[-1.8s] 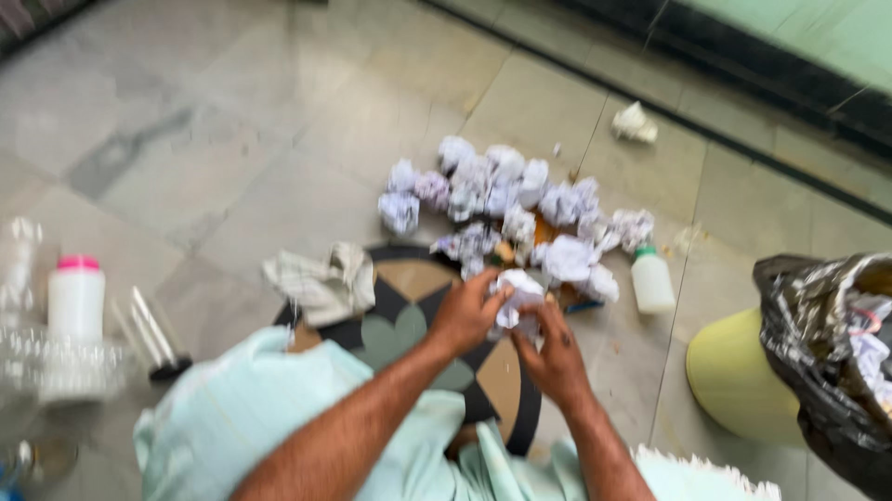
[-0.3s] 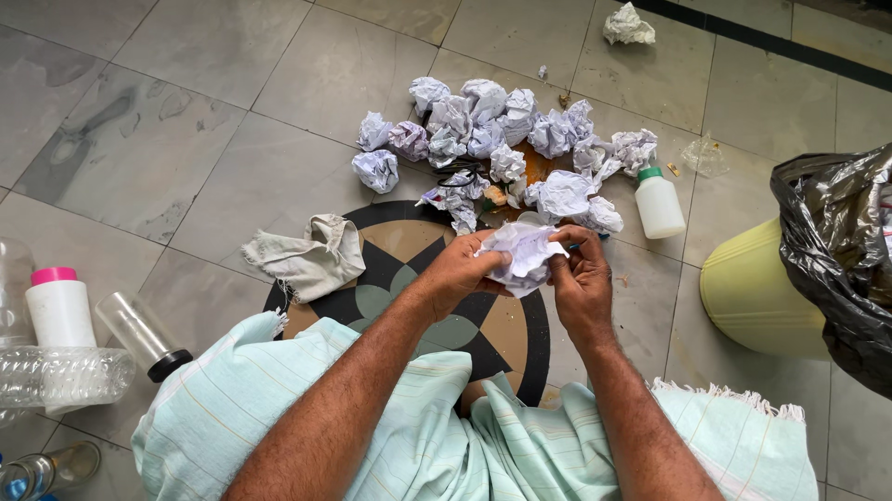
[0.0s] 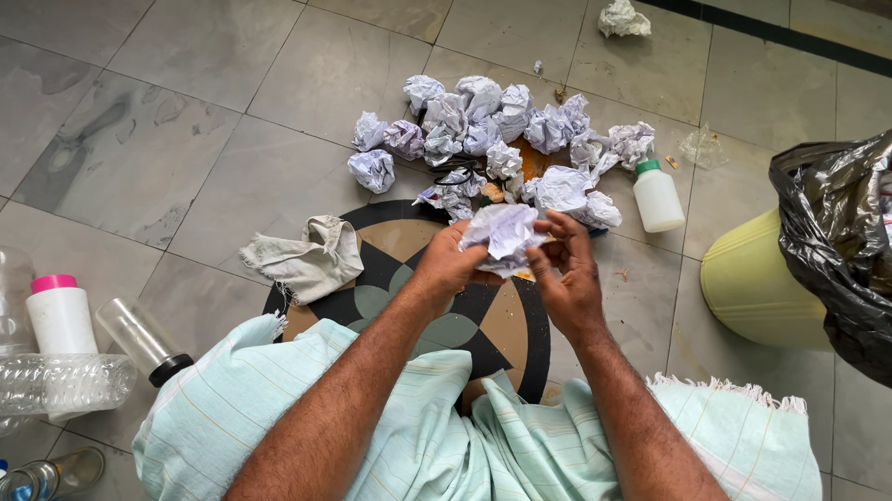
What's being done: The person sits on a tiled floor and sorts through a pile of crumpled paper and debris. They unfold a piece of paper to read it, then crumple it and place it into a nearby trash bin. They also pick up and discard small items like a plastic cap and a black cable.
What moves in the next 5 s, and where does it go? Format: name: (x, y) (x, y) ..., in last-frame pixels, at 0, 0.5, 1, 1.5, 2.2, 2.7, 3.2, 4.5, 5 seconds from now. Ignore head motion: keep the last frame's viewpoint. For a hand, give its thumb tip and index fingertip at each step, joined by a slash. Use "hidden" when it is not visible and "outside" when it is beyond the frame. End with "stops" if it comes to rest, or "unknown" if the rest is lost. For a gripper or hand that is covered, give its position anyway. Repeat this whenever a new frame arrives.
crumpled white sheet of paper with handwriting: (503, 238) (503, 236) (505, 238) (529, 238) (536, 242) (532, 259) (504, 292) (518, 261) (509, 252)
left hand: (491, 248)/(500, 230) (500, 237)/(499, 229) (503, 236)/(504, 228) (508, 247)/(502, 242) (493, 252)/(464, 190) (490, 242)/(494, 240) (495, 229)/(492, 238) (471, 205)/(466, 241) (459, 195)/(462, 230)
right hand: (528, 252)/(547, 213) (524, 255)/(529, 236) (532, 253)/(535, 236) (563, 236)/(555, 225) (586, 226)/(583, 222) (591, 228)/(588, 220) (541, 245)/(550, 214) (590, 223)/(583, 224) (562, 235)/(552, 231)

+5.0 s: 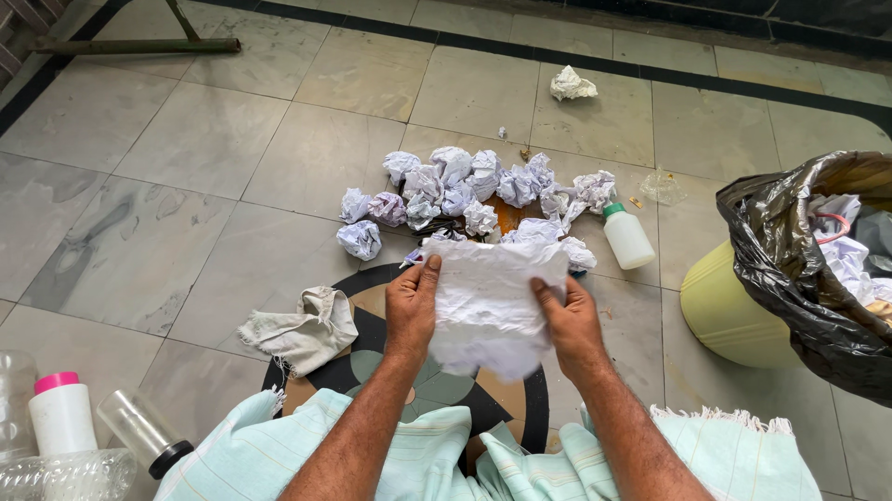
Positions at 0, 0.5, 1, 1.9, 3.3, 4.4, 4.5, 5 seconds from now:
crumpled white sheet of paper with handwriting: (491, 305) (523, 276) (498, 273) (493, 255) (514, 261) (501, 285) stops
left hand: (437, 258)/(445, 289) (473, 295)/(479, 294) (457, 278)/(460, 280) (474, 293)/(473, 285) (463, 279)/(462, 283) (464, 284)/(462, 266) (470, 290)/(470, 275) (459, 270)/(467, 276)
right hand: (537, 282)/(529, 279) (573, 267)/(569, 260) (526, 293)/(521, 279) (542, 276)/(542, 259) (554, 283)/(551, 259) (552, 267)/(537, 264) (559, 265)/(545, 258) (552, 276)/(544, 267)

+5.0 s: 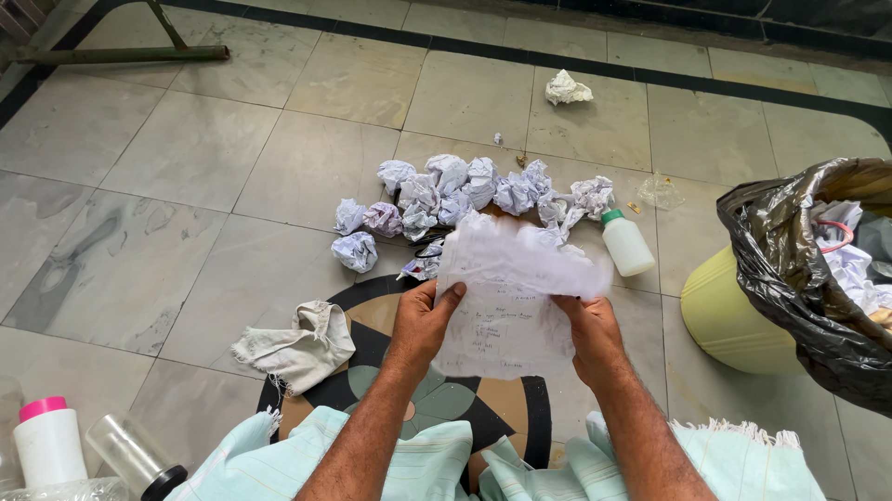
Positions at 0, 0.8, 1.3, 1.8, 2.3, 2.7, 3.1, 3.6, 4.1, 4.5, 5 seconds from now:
crumpled white sheet of paper with handwriting: (507, 296) (508, 304) (483, 306) (490, 326) (497, 326) (500, 343) (507, 330) (501, 313) (501, 311) (486, 301) (529, 266)
left hand: (461, 287)/(470, 293) (503, 317)/(483, 267) (460, 293)/(477, 290) (460, 282)/(463, 270) (447, 278)/(456, 277) (445, 275)/(456, 279) (445, 275)/(459, 277) (464, 293)/(467, 294) (463, 288)/(466, 290) (442, 276)/(445, 278) (482, 305)/(485, 296)
right hand: (557, 292)/(549, 282) (513, 318)/(511, 304) (508, 314)/(533, 266) (533, 297)/(529, 285) (554, 287)/(550, 281) (574, 278)/(551, 284) (577, 280)/(570, 277) (553, 287)/(544, 277) (552, 278)/(540, 287) (525, 307)/(520, 301) (558, 284)/(555, 279)

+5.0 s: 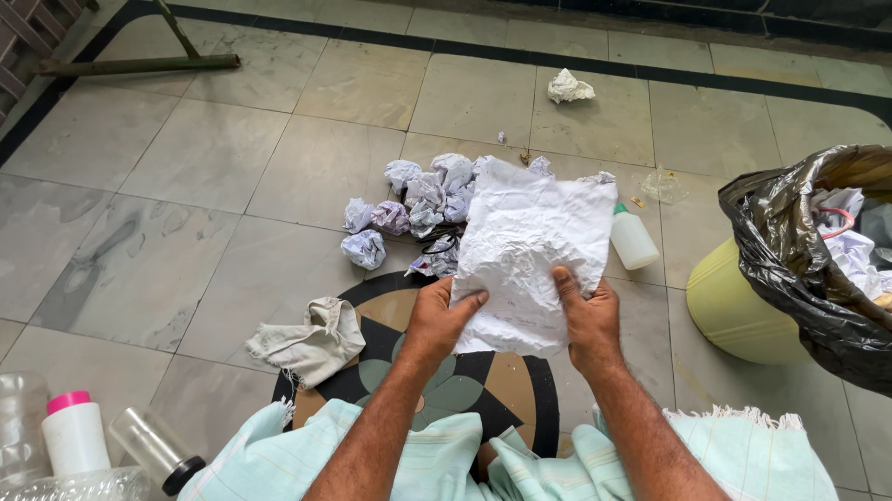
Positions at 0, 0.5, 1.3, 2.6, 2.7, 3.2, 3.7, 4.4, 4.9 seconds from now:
crumpled white sheet of paper with handwriting: (530, 256) (504, 256) (524, 241) (492, 285) (491, 288) (497, 290) (507, 280) (516, 313) (534, 343)
left hand: (484, 295)/(487, 286) (462, 265)/(463, 264) (480, 297)/(485, 286) (444, 259)/(437, 274) (442, 257)/(436, 272) (453, 262)/(456, 260) (458, 279)/(443, 237) (475, 291)/(492, 292) (541, 335)/(542, 315)
right hand: (559, 274)/(556, 269) (540, 283)/(539, 272) (565, 266)/(565, 260) (536, 286)/(546, 244) (538, 281)/(534, 261) (547, 280)/(552, 257) (555, 285)/(560, 248) (558, 286)/(548, 287) (557, 280)/(556, 307)

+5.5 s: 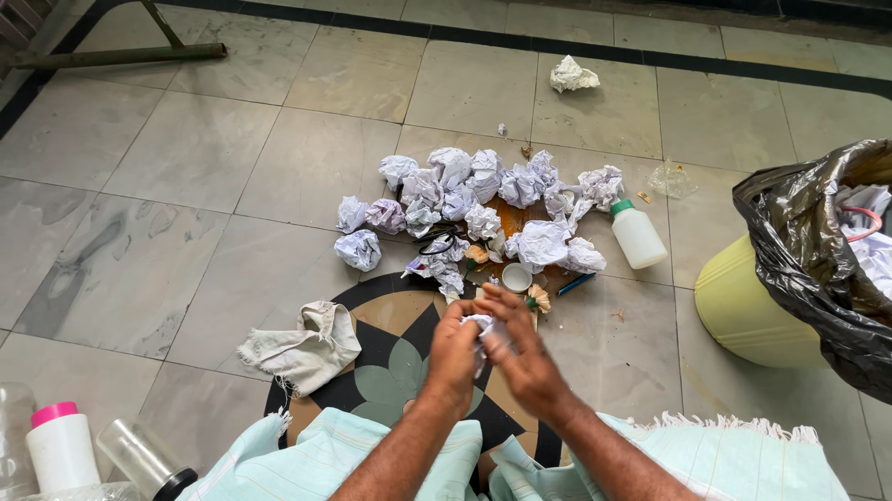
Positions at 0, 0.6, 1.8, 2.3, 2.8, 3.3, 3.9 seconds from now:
crumpled white sheet of paper with handwriting: (481, 334) (496, 338) hidden hidden hidden outside outside
left hand: (478, 323)/(486, 310) (488, 323)/(500, 290) (488, 323)/(515, 312) (539, 361)/(549, 326) (603, 347)/(566, 318) outside outside
right hand: (494, 343)/(480, 303) (497, 343)/(482, 311) (491, 344)/(474, 305) (512, 316)/(521, 309) (528, 310)/(555, 335) outside (857, 291)/(875, 241)

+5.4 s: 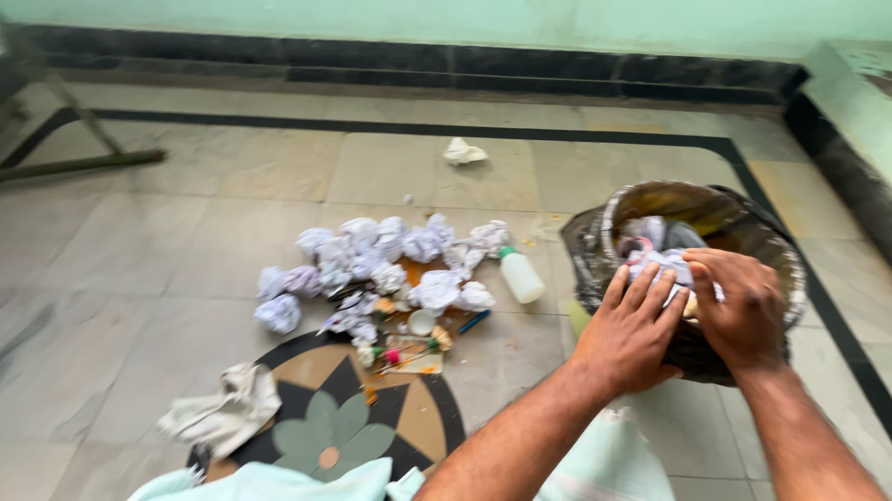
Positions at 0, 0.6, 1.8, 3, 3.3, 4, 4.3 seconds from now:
small bunch of artificial flowers: (397, 354) (397, 354) (399, 348) (410, 353) (420, 353) (414, 349) (405, 349)
left hand: (674, 372)/(684, 287) (408, 458)/(422, 379) (390, 392)/(381, 359) (390, 368)/(386, 365) (389, 374)/(386, 371) (388, 369)/(387, 360) (389, 366)/(394, 360)
right hand: (693, 264)/(687, 258) (425, 366)/(423, 358) (400, 351)/(388, 333) (457, 339)/(459, 323) (446, 351)/(463, 331) (440, 340)/(446, 334) (411, 350)/(414, 333)

